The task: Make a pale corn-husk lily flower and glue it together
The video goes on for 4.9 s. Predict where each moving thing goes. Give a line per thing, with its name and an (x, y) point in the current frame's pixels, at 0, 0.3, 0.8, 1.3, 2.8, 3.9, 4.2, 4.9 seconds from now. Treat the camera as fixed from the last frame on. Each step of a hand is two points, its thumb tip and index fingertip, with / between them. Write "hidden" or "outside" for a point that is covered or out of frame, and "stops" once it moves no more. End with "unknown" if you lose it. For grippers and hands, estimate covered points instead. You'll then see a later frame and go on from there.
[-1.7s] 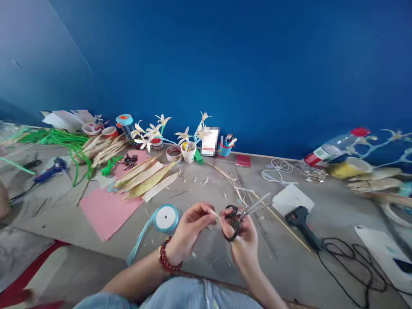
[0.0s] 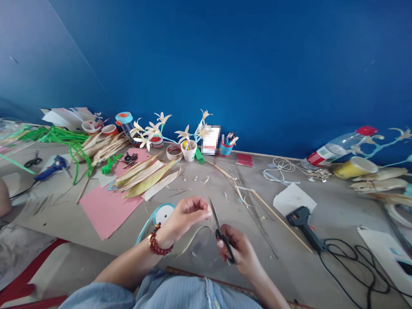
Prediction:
black-handled scissors: (219, 232) (218, 233) (218, 233) (218, 232) (231, 211) (219, 230) (218, 231) (228, 224)
small corn-husk petal: (209, 209) (209, 208) (208, 207) (209, 208) (213, 220) (209, 203) stops
left hand: (211, 213)/(208, 215) (209, 213)/(207, 214) (209, 212)/(207, 213) (210, 213)/(207, 214) (208, 221)/(213, 215) (209, 206)/(208, 211) (208, 205)/(207, 210) (204, 204)/(203, 208)
right hand: (218, 240)/(225, 246) (218, 248)/(223, 248) (217, 248)/(222, 249) (217, 246)/(223, 249) (217, 222)/(222, 216) (218, 244)/(219, 245) (217, 244)/(220, 245) (220, 232)/(228, 235)

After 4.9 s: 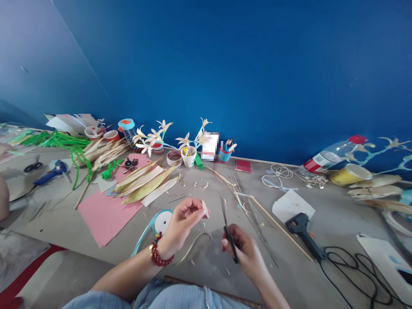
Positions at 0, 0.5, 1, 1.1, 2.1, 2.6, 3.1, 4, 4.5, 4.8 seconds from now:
black-handled scissors: (227, 230) (229, 230) (233, 232) (233, 233) (235, 231) (232, 230) (233, 230) (224, 249) stops
small corn-husk petal: (205, 209) (203, 201) (208, 199) stops
long thin corn-husk strip: (194, 242) (194, 242) (194, 242) (194, 242) (218, 234) (213, 216) (207, 205) stops
left hand: (204, 210)/(202, 214) (202, 201)/(202, 203) (206, 195)/(206, 197) (206, 193)/(206, 195) (211, 237)/(221, 248) (204, 226)/(211, 225) (210, 219)/(207, 222) (207, 212)/(204, 219) stops
right hand: (219, 238)/(227, 241) (231, 238)/(237, 237) (236, 243)/(243, 242) (236, 243)/(243, 243) (226, 248)/(232, 232) (222, 244)/(228, 230) (222, 238)/(228, 226) (223, 275)/(220, 255) (222, 268)/(221, 253) (222, 268)/(221, 253)

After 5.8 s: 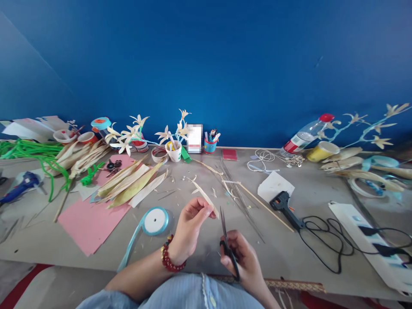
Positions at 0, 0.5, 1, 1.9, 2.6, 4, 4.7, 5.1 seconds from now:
black-handled scissors: (226, 240) (224, 239) (223, 238) (215, 236) (212, 235) (213, 236) (216, 234) (220, 235)
long thin corn-husk strip: (205, 197) (205, 198) (205, 198) (199, 196) (201, 193) (202, 191) (181, 185) (181, 185)
left hand: (211, 205)/(210, 211) (214, 211)/(211, 215) (214, 210)/(212, 216) (204, 215)/(202, 218) (202, 216)/(201, 220) (203, 217)/(199, 221) (201, 215)/(198, 220) (197, 212)/(200, 213)
right hand: (221, 256)/(223, 244) (220, 257)/(221, 245) (218, 255)/(222, 245) (217, 255)/(209, 240) (211, 253)/(207, 241) (212, 255)/(209, 243) (213, 249)/(213, 240) (218, 253)/(214, 238)

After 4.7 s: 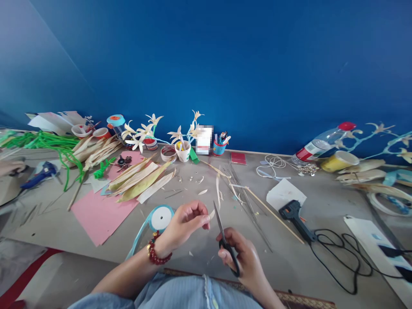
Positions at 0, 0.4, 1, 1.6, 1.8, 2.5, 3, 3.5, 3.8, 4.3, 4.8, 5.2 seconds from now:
black-handled scissors: (223, 238) (227, 239) (235, 216) (233, 216) (224, 230) (220, 240) (220, 240) (226, 238) (232, 227) (229, 220) (237, 217) (238, 217)
small corn-husk petal: (211, 215) (210, 217) (213, 222) (209, 219) (208, 215) (205, 212) (205, 212) (208, 213) (209, 216) (212, 225) (215, 226) (212, 218)
left hand: (210, 217)/(206, 222) (205, 214)/(208, 214) (211, 226)/(213, 219) (209, 217)/(205, 223) (206, 213)/(202, 218) (210, 215)/(204, 220) (210, 214)/(205, 219) (208, 212)/(209, 222) (208, 217)/(208, 225) (210, 222)/(210, 227) stops
right hand: (221, 252)/(219, 244) (226, 257)/(221, 242) (221, 231)/(222, 215) (218, 227)/(222, 215) (220, 248)/(216, 232) (219, 262)/(215, 247) (219, 262)/(216, 248) (223, 253)/(219, 241) (219, 236)/(222, 227) (215, 230)/(218, 221) (221, 227)/(225, 216) (221, 222)/(225, 214)

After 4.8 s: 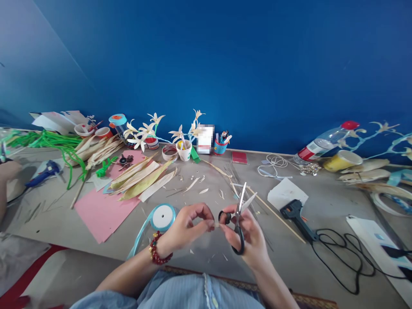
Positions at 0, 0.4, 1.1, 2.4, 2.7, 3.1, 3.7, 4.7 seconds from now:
black-handled scissors: (238, 215) (238, 216) (222, 237) (222, 238) (222, 239) (230, 238) (227, 236) (218, 230)
small corn-husk petal: (216, 224) (212, 217) (209, 213) (207, 213) (207, 213) (209, 218) (205, 217) (205, 220)
left hand: (212, 221)/(212, 225) (212, 217)/(210, 220) (211, 215)/(208, 218) (210, 216)/(208, 218) stops
right hand: (222, 226)/(226, 214) (221, 221)/(226, 213) (221, 257)/(217, 241) (219, 258)/(219, 246) (218, 260)/(219, 247) (225, 255)/(223, 239) (221, 238)/(228, 231) (222, 241)/(225, 236)

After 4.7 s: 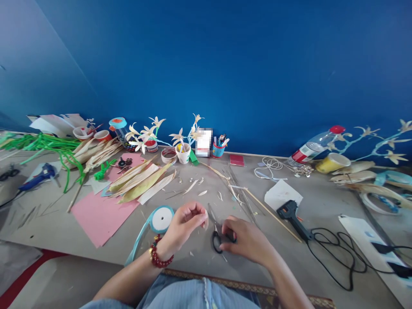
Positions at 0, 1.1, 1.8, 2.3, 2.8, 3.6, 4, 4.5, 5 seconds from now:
small corn-husk petal: (206, 220) (220, 223) (215, 235) (216, 234) (218, 234) (214, 231) (216, 232) (216, 231) (219, 230)
left hand: (207, 214)/(205, 220) (212, 223)/(210, 229) (211, 234)/(208, 236) (210, 231)/(208, 236) (209, 232)/(206, 235) (214, 231)/(210, 236) (202, 226)/(202, 233) (210, 227)/(207, 233) (210, 226)/(209, 235)
right hand: (222, 241)/(225, 237) (223, 220)/(220, 219) (218, 234)/(222, 236) (221, 233)/(220, 234) (228, 229)/(232, 234) (213, 230)/(221, 238) (218, 229)/(224, 235) stops

